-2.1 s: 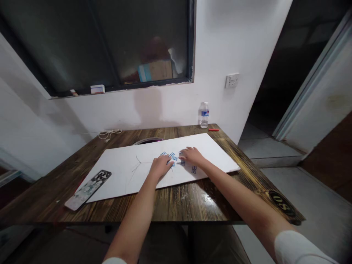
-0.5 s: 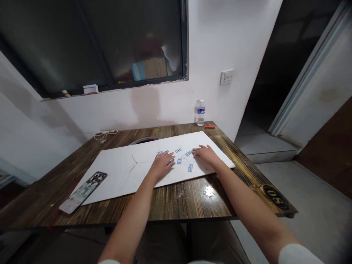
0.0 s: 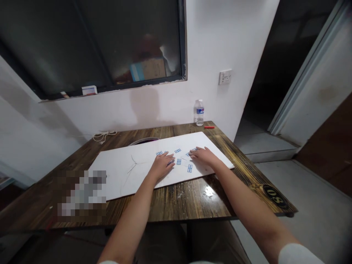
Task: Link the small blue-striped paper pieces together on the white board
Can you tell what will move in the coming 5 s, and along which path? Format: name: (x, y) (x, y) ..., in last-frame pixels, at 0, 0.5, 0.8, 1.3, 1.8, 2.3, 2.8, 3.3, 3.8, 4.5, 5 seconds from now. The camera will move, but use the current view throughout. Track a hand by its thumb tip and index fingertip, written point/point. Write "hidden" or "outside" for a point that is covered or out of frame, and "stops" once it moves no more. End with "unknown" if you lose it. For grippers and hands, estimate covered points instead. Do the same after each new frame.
right hand: (192, 157)/(189, 157) (194, 153)/(196, 154) (193, 156)/(194, 159) (188, 157)/(186, 156) unknown

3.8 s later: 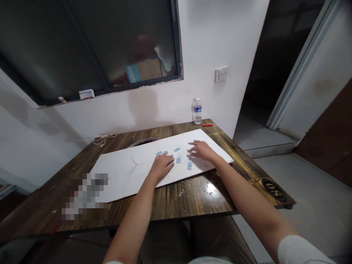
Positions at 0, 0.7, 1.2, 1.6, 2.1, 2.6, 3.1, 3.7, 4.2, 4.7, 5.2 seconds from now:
left hand: (173, 164)/(176, 160) (174, 164)/(177, 160) (174, 164)/(177, 161) (174, 164)/(176, 161) (173, 164)/(176, 160) (168, 161)/(171, 157) (170, 169)/(171, 157) (167, 168)/(172, 163) (157, 163)/(164, 161) (152, 163)/(155, 161) (134, 153)/(138, 147)
right hand: (190, 154)/(188, 152) (185, 156)/(185, 147) (190, 152)/(188, 150) (192, 163)/(190, 160) (189, 165)/(185, 159) (188, 167)/(185, 158) (182, 166)/(179, 161) (179, 171)/(176, 167) (179, 169)/(176, 164) (182, 157)/(181, 153) (197, 137)/(194, 140)

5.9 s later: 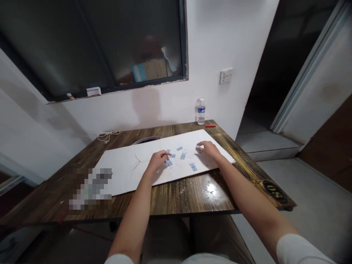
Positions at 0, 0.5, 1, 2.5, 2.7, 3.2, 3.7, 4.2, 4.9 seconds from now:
blue-striped paper piece chain: hidden hidden (194, 146) (171, 153) (173, 154) (178, 157) (175, 155) (172, 154) (171, 153)
blue-striped paper piece: (193, 167) (193, 167) (193, 167) (194, 166) (188, 162) (180, 157) hidden hidden hidden
left hand: (166, 157)/(171, 155) (170, 158)/(175, 157) (168, 156)/(172, 155) (172, 154)/(170, 154) (174, 155)/(172, 156) (179, 159)/(177, 160) (176, 156)/(173, 156) (173, 154)/(170, 155) (173, 154)/(170, 154)
right hand: (198, 148)/(197, 147) (198, 155)/(196, 155) (192, 147)/(192, 148) (194, 169)/(193, 165) (185, 162)/(188, 160) (179, 155)/(183, 156) (193, 147)/(195, 147) (201, 153)/(206, 151) (200, 154)/(204, 151)

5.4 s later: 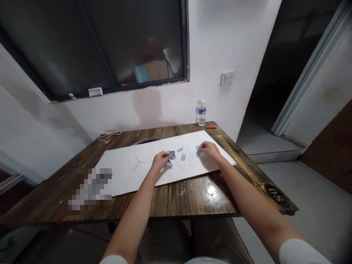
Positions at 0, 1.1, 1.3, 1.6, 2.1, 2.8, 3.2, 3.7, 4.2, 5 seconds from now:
blue-striped paper piece chain: (172, 155) (173, 154) (170, 153) (171, 154) (173, 154) (176, 155) (167, 151) (161, 149) (160, 149) (162, 152)
blue-striped paper piece: (169, 164) (169, 164) (169, 164) (169, 164) (169, 164) (169, 164) (169, 164) (169, 164) (170, 163) (168, 154)
left hand: (174, 156)/(171, 156) (174, 155)/(171, 155) (172, 154)/(169, 155) (173, 154)/(170, 155) (174, 155)/(171, 156) (177, 156)/(174, 158) (169, 151)/(166, 152) (162, 148)/(160, 150) (161, 149)/(159, 150) (164, 153)/(162, 154)
right hand: (198, 151)/(200, 150) (184, 158)/(183, 154) (184, 161)/(182, 158) (184, 160)/(183, 161) (186, 155)/(183, 156) (179, 158)/(178, 161) (178, 160)/(175, 159) (173, 165)/(169, 164) (170, 168)/(169, 162) (168, 154)/(171, 153)

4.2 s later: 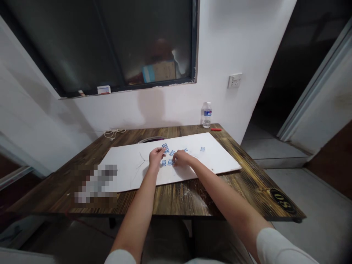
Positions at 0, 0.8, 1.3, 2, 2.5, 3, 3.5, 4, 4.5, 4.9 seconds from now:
blue-striped paper piece: (174, 162) (173, 153) (173, 151) hidden hidden hidden hidden hidden hidden hidden
blue-striped paper piece: (170, 162) (170, 162) (170, 162) (170, 162) (169, 159) (172, 151) hidden hidden hidden hidden
blue-striped paper piece: (163, 163) (163, 163) (163, 163) (163, 163) (163, 163) (163, 163) (163, 163) (163, 165) (165, 162) (173, 151)
left hand: (167, 148)/(164, 149) (169, 152)/(167, 153) (173, 152)/(170, 153) (160, 146)/(158, 147) (162, 147)/(160, 148) (169, 150)/(167, 151) (167, 148)/(165, 149) (160, 146)/(158, 147) (160, 146)/(159, 148) (164, 147)/(162, 150)
right hand: (174, 167)/(173, 161) (172, 153)/(175, 153) (172, 151)/(174, 151) (168, 165)/(171, 160) (170, 157)/(169, 157) (173, 147)/(174, 149) (170, 150)/(171, 150) (165, 168)/(163, 164) (166, 164)/(167, 165) (173, 149)/(170, 150)

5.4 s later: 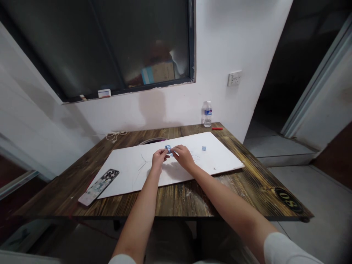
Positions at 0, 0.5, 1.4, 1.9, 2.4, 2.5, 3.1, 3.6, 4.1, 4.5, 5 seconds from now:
blue-striped paper piece: (204, 148) (204, 148) (204, 149) (205, 149) (199, 144) (198, 143) (175, 153) hidden hidden hidden hidden
blue-striped paper piece: (178, 157) (178, 157) (178, 157) (178, 157) (178, 157) (178, 157) (178, 157) (179, 158) (178, 158) (177, 158) (173, 150)
left hand: (169, 149)/(168, 151) (170, 149)/(168, 151) (167, 150)/(164, 151) (166, 150)/(164, 151) (167, 150)/(164, 151) (168, 150)/(165, 151) (175, 154)/(172, 155) (169, 150)/(166, 152) stops
right hand: (173, 151)/(169, 151) (172, 152)/(170, 152) (204, 147)/(207, 146) (203, 151)/(206, 148) unknown

